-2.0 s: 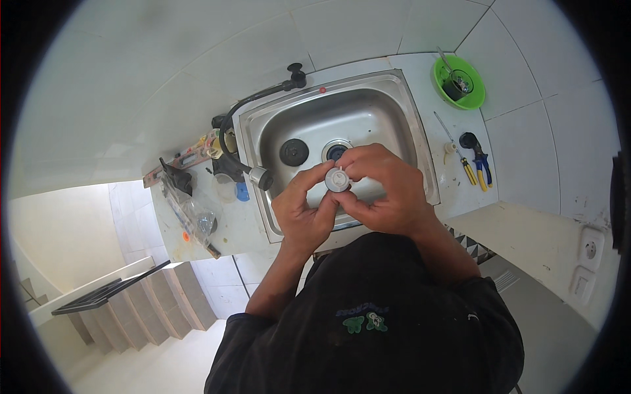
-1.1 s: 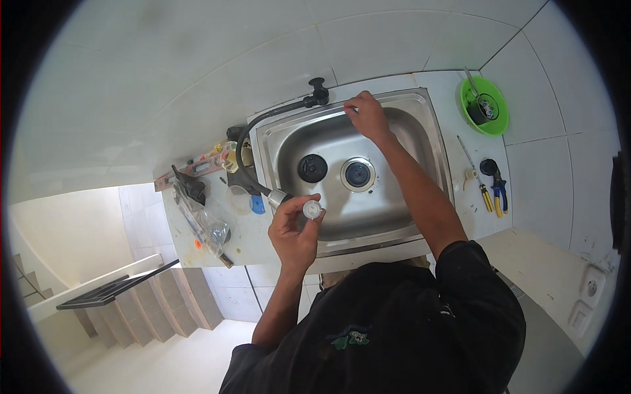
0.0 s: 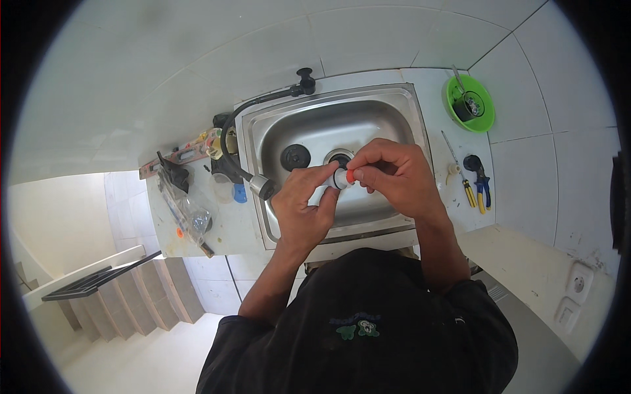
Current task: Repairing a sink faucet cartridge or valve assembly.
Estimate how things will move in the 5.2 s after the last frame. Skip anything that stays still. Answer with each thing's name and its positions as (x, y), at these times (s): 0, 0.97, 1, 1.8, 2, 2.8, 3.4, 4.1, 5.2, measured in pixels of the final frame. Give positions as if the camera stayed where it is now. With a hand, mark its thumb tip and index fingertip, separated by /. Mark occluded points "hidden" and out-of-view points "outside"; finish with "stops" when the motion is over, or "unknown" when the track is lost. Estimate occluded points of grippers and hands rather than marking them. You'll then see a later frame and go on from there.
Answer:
white plastic faucet cartridge: (337, 179) (336, 193) (337, 193) (335, 178) (334, 174) (339, 174) (332, 163) (344, 176) (343, 179)
small red rubber seal: (350, 176) (354, 186) (355, 185) (349, 172) (347, 166) (335, 168) (320, 155) (315, 175) (328, 178)
left hand: (334, 189)/(333, 167) (334, 204)/(333, 179) (335, 204)/(333, 179) (339, 195)/(332, 166) (337, 185)/(335, 161) (346, 192)/(342, 169) (333, 177)/(312, 151) (315, 183)/(303, 162) (324, 184)/(313, 172)
right hand: (359, 173)/(353, 168) (361, 188)/(355, 180) (361, 188)/(356, 179) (363, 179)/(353, 156) (365, 174)/(354, 152) (356, 181)/(352, 154) (344, 182)/(343, 164) (356, 181)/(349, 166) (353, 188)/(350, 175)

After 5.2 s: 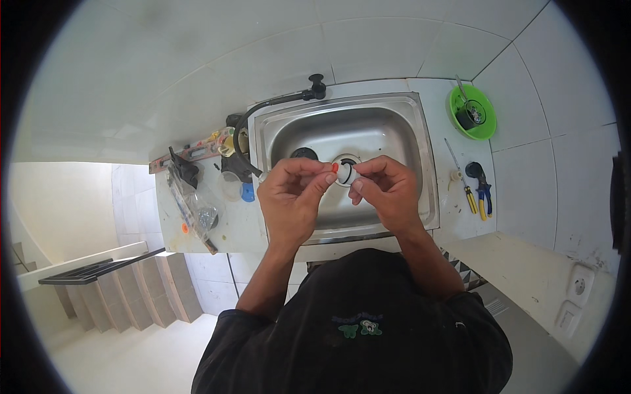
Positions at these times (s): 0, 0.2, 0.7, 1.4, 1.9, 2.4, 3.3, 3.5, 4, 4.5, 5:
white plastic faucet cartridge: (348, 174) (349, 175) (350, 178) (342, 176) (334, 178) (333, 183) (322, 166) (323, 161) (339, 162) (350, 162) (346, 136)
small red rubber seal: (334, 168) (336, 168) (339, 174) (336, 171) (319, 170) (319, 173) (317, 157) (317, 154) hidden hidden hidden
left hand: (330, 177)/(321, 165) (333, 182)/(327, 170) (338, 183)/(334, 169) (350, 191)/(331, 167) (330, 186)/(316, 168) (329, 194)/(315, 175) (326, 174)/(314, 150) (326, 170)/(318, 149) (333, 167)/(326, 153) (348, 169)/(339, 152) (346, 145)/(335, 129)
right hand: (357, 183)/(355, 171) (356, 185)/(356, 174) (361, 190)/(360, 176) (369, 182)/(355, 186) (346, 198)/(348, 192) (355, 199)/(352, 221) (337, 174)/(333, 175) (335, 172)/(330, 175) (345, 174)/(350, 163) (359, 172)/(358, 168) (358, 142)/(357, 139)

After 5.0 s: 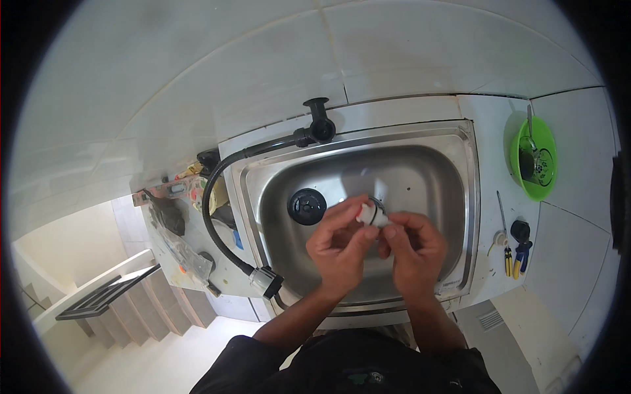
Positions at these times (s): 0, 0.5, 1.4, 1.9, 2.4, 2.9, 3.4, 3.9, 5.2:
white plastic faucet cartridge: (374, 216) (366, 190) (367, 181) (339, 120) (329, 119) (326, 123) (329, 126) stops
left hand: (372, 231)/(357, 208) (358, 207)/(343, 184) (354, 200)/(343, 177) (358, 242)/(351, 226) (359, 268)/(355, 254) (363, 267)/(360, 253) (366, 267)/(363, 253) (339, 183)/(329, 171) (302, 129)/(322, 119)
right hand: (391, 228)/(389, 217) (375, 202)/(378, 186) (378, 193)/(380, 178) (347, 125)/(349, 111) (333, 120)/(336, 114) (332, 124)/(336, 120) (331, 130)/(335, 125) (348, 124)/(353, 108) (340, 121)/(343, 109)

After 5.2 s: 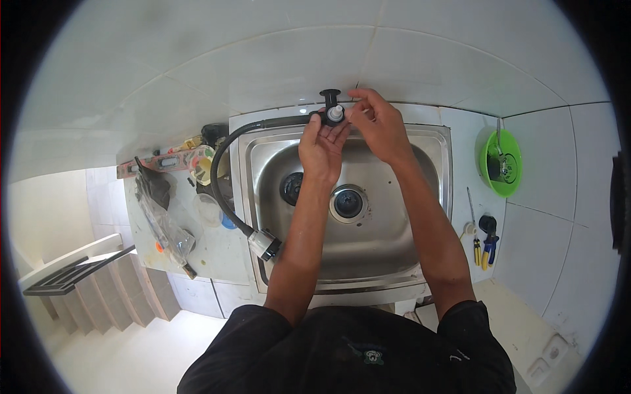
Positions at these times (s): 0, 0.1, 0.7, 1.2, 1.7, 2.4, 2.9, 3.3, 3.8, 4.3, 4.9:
white plastic faucet cartridge: (336, 113) (335, 112) (338, 110) (345, 109) (360, 107) (373, 156) (373, 162) (352, 191) (331, 204) (324, 175) (296, 132)
left hand: (311, 114)/(328, 109) (315, 113)/(325, 108) (321, 115)/(326, 110) (322, 119)/(327, 110) (320, 123)/(324, 113) (359, 216)/(350, 199) (351, 264)/(347, 251) (363, 212)/(342, 183) (336, 212)/(329, 196) (331, 164)/(327, 167) (309, 116)/(298, 124)
right hand: (347, 109)/(348, 102) (345, 117)/(344, 98) (344, 111)/(340, 102) (355, 111)/(350, 100) (370, 111)/(366, 103) (389, 158)/(383, 149) (390, 165)/(384, 155) (369, 187)/(360, 179) (359, 118)/(356, 108) (329, 121)/(335, 100) (325, 121)/(336, 102)

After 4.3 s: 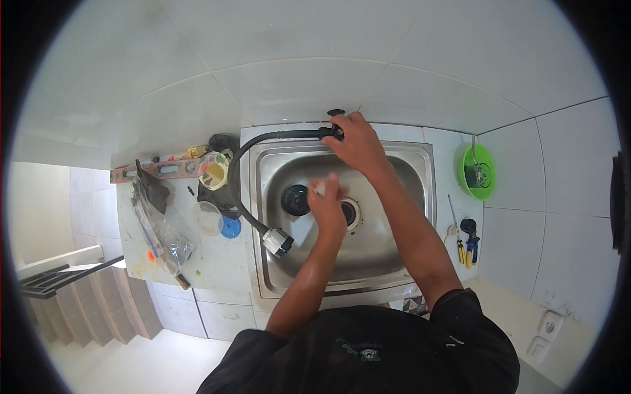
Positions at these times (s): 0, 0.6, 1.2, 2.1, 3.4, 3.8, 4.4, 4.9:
white plastic faucet cartridge: (320, 188) (298, 148) (295, 147) hidden (318, 128) hidden hidden hidden
black faucet with flexible spout: (242, 151) (233, 149) (236, 145) (432, 129) (390, 132) (380, 130) (222, 113) (226, 138)
left hand: (329, 177)/(324, 180) (311, 134)/(301, 140) (310, 132)/(298, 138) (362, 137)/(361, 132) (342, 129)/(323, 133) (345, 132)/(320, 123) (304, 118)/(300, 121) (296, 128)/(293, 131)
right hand: (328, 139)/(334, 121) (325, 139)/(334, 122) (334, 122)/(337, 118) (336, 132)/(333, 130) (342, 129)/(330, 129) (343, 133)/(332, 134) (351, 140)/(342, 136) (346, 142)/(339, 134)

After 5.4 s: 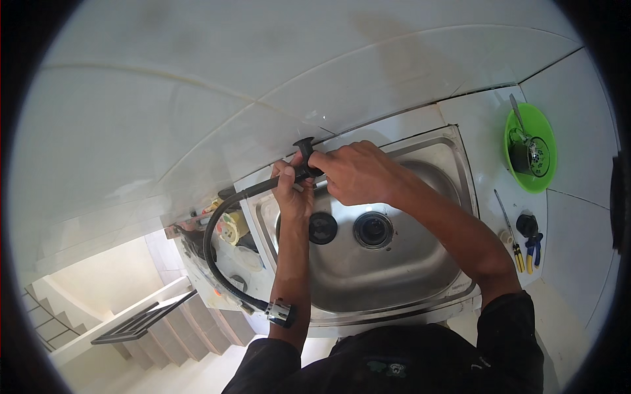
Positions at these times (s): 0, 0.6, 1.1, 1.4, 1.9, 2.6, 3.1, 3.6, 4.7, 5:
white plastic faucet cartridge: hidden hidden hidden hidden hidden (382, 302) (388, 298) (383, 365) stops
small red rubber seal: hidden hidden hidden hidden (344, 165) (425, 285) (408, 326) hidden hidden hidden
small white ceramic valve disc: hidden hidden hidden hidden hidden hidden hidden (447, 370) (432, 373) (445, 365)
left hand: (286, 168)/(289, 171) (289, 166)/(289, 171) (290, 165)/(289, 171) (289, 165)/(290, 170) (301, 177)/(290, 179) (387, 317)/(395, 289) (361, 292)/(389, 278) (374, 380)/(392, 344) (380, 376)/(397, 365) (378, 372)/(393, 361)
right hand: (341, 177)/(326, 167) (334, 167)/(330, 166) (327, 167)/(327, 164) (335, 171)/(332, 172) (352, 169)/(347, 167) (429, 293)/(427, 285) (432, 330)/(431, 322) (446, 371)/(439, 369) (429, 374)/(420, 370) (443, 363)/(438, 363)

